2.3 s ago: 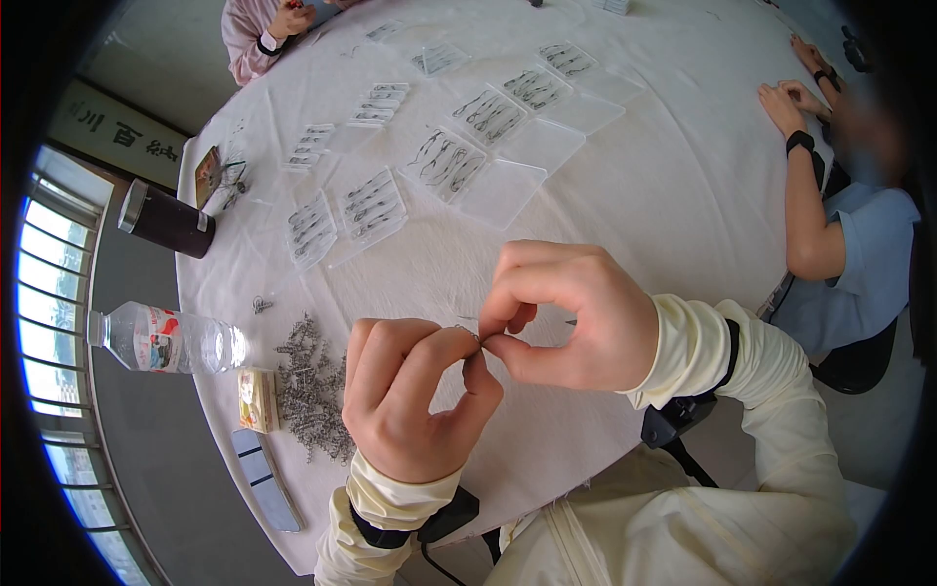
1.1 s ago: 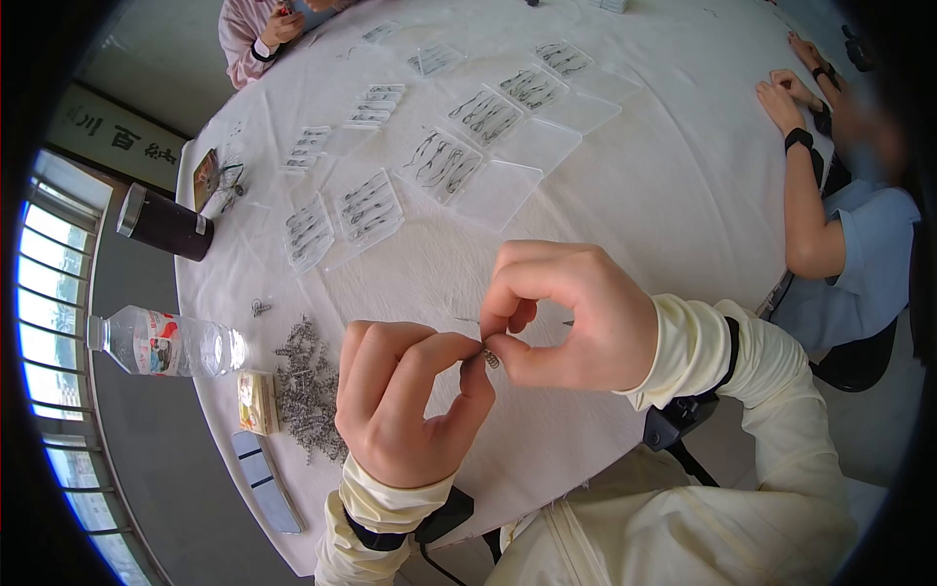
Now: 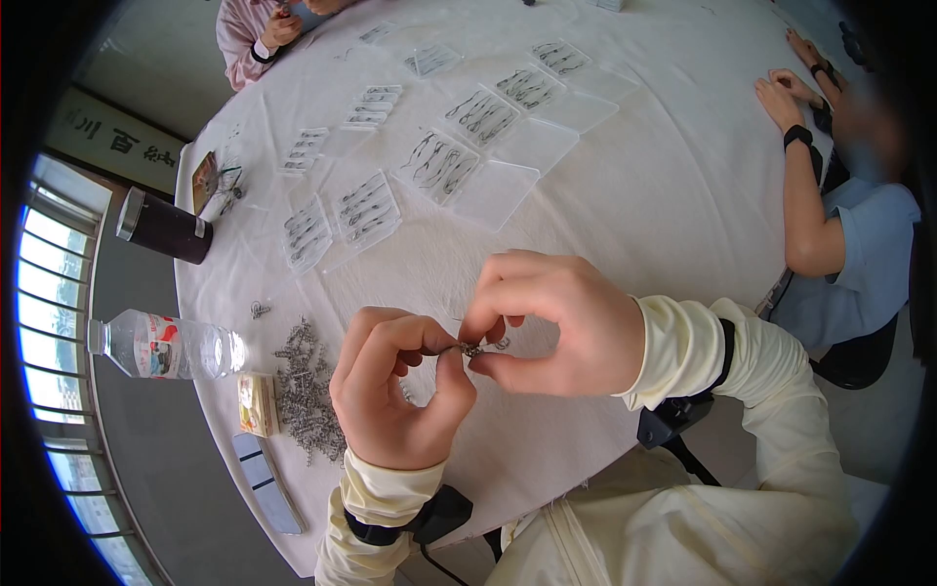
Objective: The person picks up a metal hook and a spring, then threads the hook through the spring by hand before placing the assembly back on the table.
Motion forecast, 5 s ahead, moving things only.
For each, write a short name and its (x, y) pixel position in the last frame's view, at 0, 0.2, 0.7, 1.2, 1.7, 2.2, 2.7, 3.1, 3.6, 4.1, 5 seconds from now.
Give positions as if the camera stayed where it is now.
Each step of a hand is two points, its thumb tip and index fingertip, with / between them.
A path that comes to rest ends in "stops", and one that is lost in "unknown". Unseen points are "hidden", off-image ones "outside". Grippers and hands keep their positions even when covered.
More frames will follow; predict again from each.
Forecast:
metal spring and swivel rig: (468, 350) (469, 343) (465, 336) (459, 326) (441, 329) (453, 336) (452, 332) (464, 328) stops
left hand: (449, 357)/(439, 341) (451, 354)/(441, 334) (455, 340)/(450, 325) (469, 339)/(455, 308) (455, 340)/(442, 316) (468, 349)/(450, 324) (463, 345)/(448, 323) (452, 338)/(456, 317) (456, 335)/(458, 321) (458, 334)/(459, 321) (459, 327)/(469, 308)
right hand: (489, 362)/(477, 343) (487, 359)/(482, 341) (491, 340)/(492, 331) (496, 317)/(501, 311) (502, 318)/(496, 306) (501, 332)/(488, 324) (495, 330)/(492, 319) (492, 318)/(488, 303) (667, 32)/(687, 4) (505, 223)/(455, 182) (481, 226)/(444, 164)

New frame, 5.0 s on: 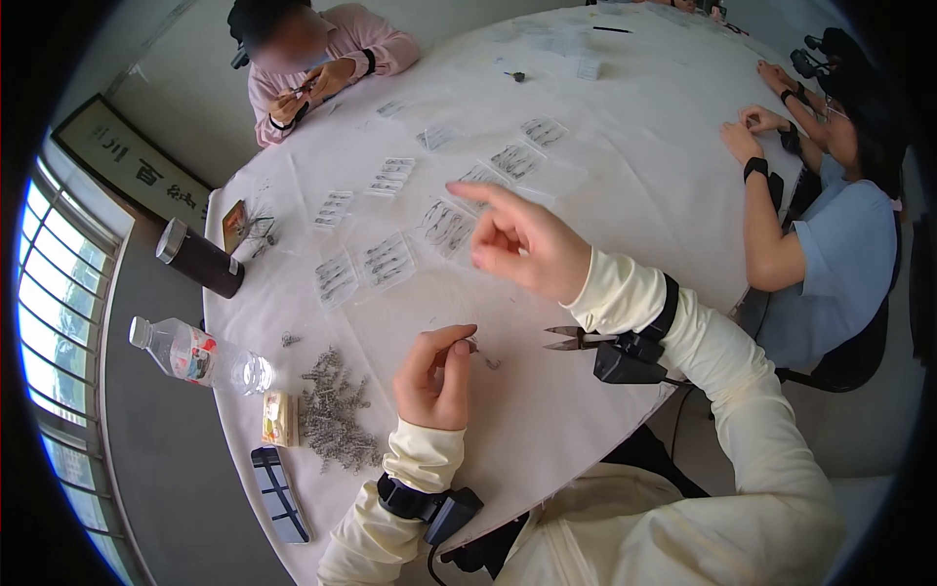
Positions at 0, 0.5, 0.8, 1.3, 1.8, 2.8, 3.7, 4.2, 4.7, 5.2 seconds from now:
metal spring and swivel rig: (468, 344) (441, 341) (451, 343) (455, 335) (459, 348) (456, 345) (460, 344) (466, 340) (473, 341) (477, 352)
left hand: (460, 344)/(467, 331) (437, 349)/(411, 323) (446, 353)/(427, 323) (447, 347)/(448, 332) (458, 362)/(455, 344) (464, 360)/(448, 337) (469, 356)/(455, 337) (468, 353)/(451, 334) (451, 354)/(449, 340) (454, 358)/(459, 344)
right hand: (475, 267)/(449, 224) (464, 343)/(440, 317) (476, 339)/(468, 330) (488, 315)/(489, 311) (487, 336)/(484, 328) (488, 337)/(488, 332) (493, 331)/(487, 329) (491, 334)/(489, 324) (487, 344)/(487, 335) (488, 351)/(490, 339)

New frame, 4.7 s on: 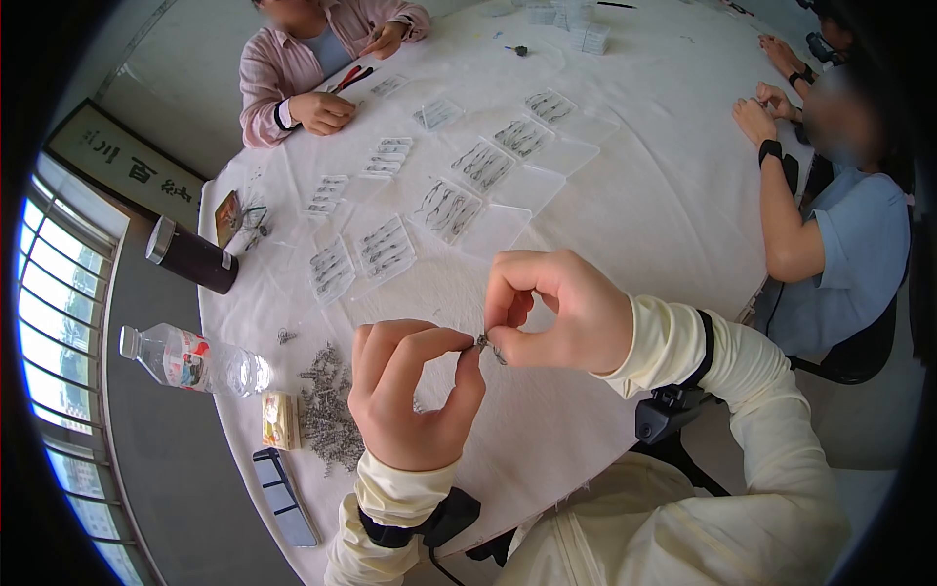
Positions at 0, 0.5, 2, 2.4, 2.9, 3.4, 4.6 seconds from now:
metal spring and swivel rig: (482, 341) (487, 354) (480, 342) (478, 345) (483, 357) (475, 359) (472, 361)

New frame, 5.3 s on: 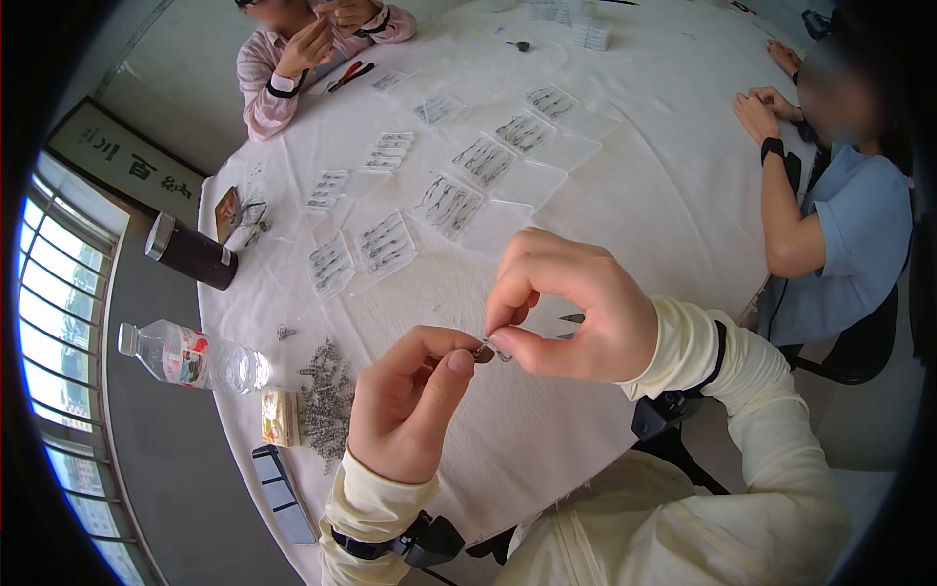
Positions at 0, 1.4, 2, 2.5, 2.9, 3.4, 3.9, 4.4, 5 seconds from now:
metal spring and swivel rig: (482, 349) (462, 363) (468, 351) (472, 339) (473, 338) (474, 337) (485, 343) (485, 340) (474, 333)
left hand: (465, 364)/(472, 343) (470, 367)/(464, 342) (469, 358)/(463, 331) (469, 347)/(465, 329) (471, 344)/(467, 328) (472, 347)/(468, 330) (464, 356)/(467, 341) stops

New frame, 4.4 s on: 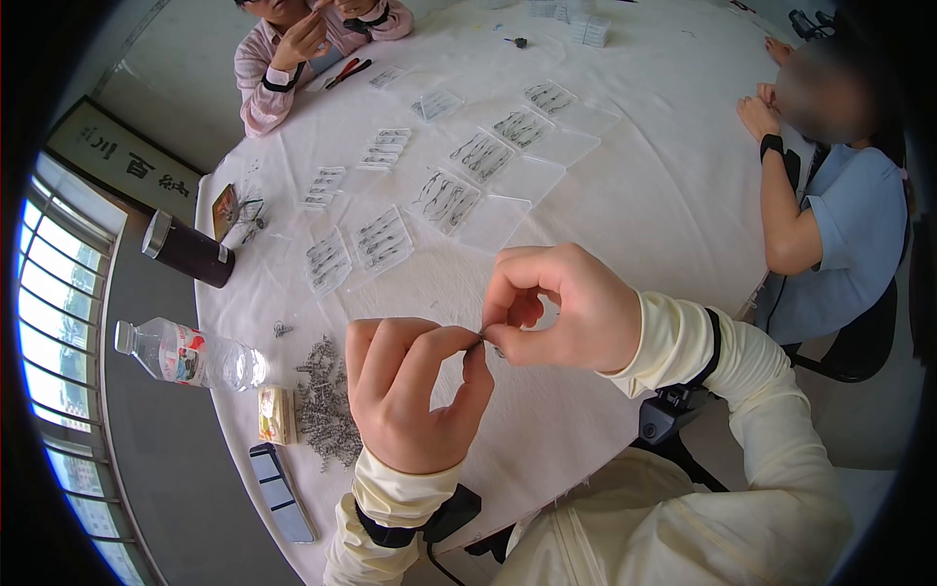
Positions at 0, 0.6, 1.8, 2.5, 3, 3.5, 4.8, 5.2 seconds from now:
metal spring and swivel rig: (482, 337) (471, 330) (471, 321) (482, 333) (482, 329) (459, 323) (465, 334) (463, 342)
left hand: (462, 353)/(463, 340) (461, 357)/(466, 340) (459, 348)/(464, 333) (468, 354)/(465, 336) (481, 346)/(467, 322) (464, 338)/(447, 325) (443, 343)/(453, 329) (449, 352)/(453, 329)
right hand: (497, 345)/(496, 335) (496, 349)/(496, 336) (499, 336)/(490, 329) (503, 344)/(501, 332) (501, 332)/(495, 326) (486, 345)/(469, 316) (509, 327)/(504, 319) (505, 333)/(503, 319)

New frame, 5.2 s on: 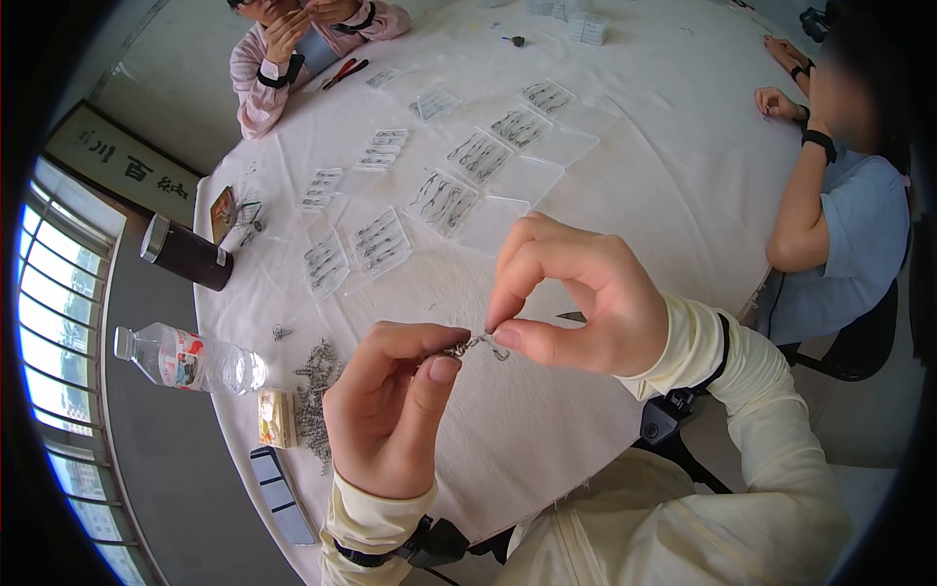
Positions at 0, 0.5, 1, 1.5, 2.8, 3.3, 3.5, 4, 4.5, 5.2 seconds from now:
metal spring and swivel rig: (461, 349) (468, 352) (459, 372) (456, 383) (369, 389) (372, 387) (377, 387) (383, 391) (390, 394) (393, 415)
small metal fishing hook: (499, 352) (499, 352) (499, 352) (499, 352) (499, 352) (499, 352) (499, 352) (503, 358) (512, 360) (411, 403)
left hand: (447, 359)/(451, 335) (453, 363)/(458, 339) (474, 381)/(459, 356) (471, 382)/(461, 364) (355, 394)/(348, 381) (360, 391)/(353, 379) (365, 393)/(359, 381) (378, 397)/(372, 385) (386, 400)/(376, 389) (398, 422)/(385, 403)
right hand: (503, 339)/(502, 326) (515, 345)/(508, 339) (514, 356)/(507, 350) (512, 362)/(505, 356) (508, 344)/(499, 346) (514, 344)/(509, 346) (513, 344)/(509, 345) (507, 351)/(508, 349) (524, 353)/(522, 347) (431, 413)/(428, 401)

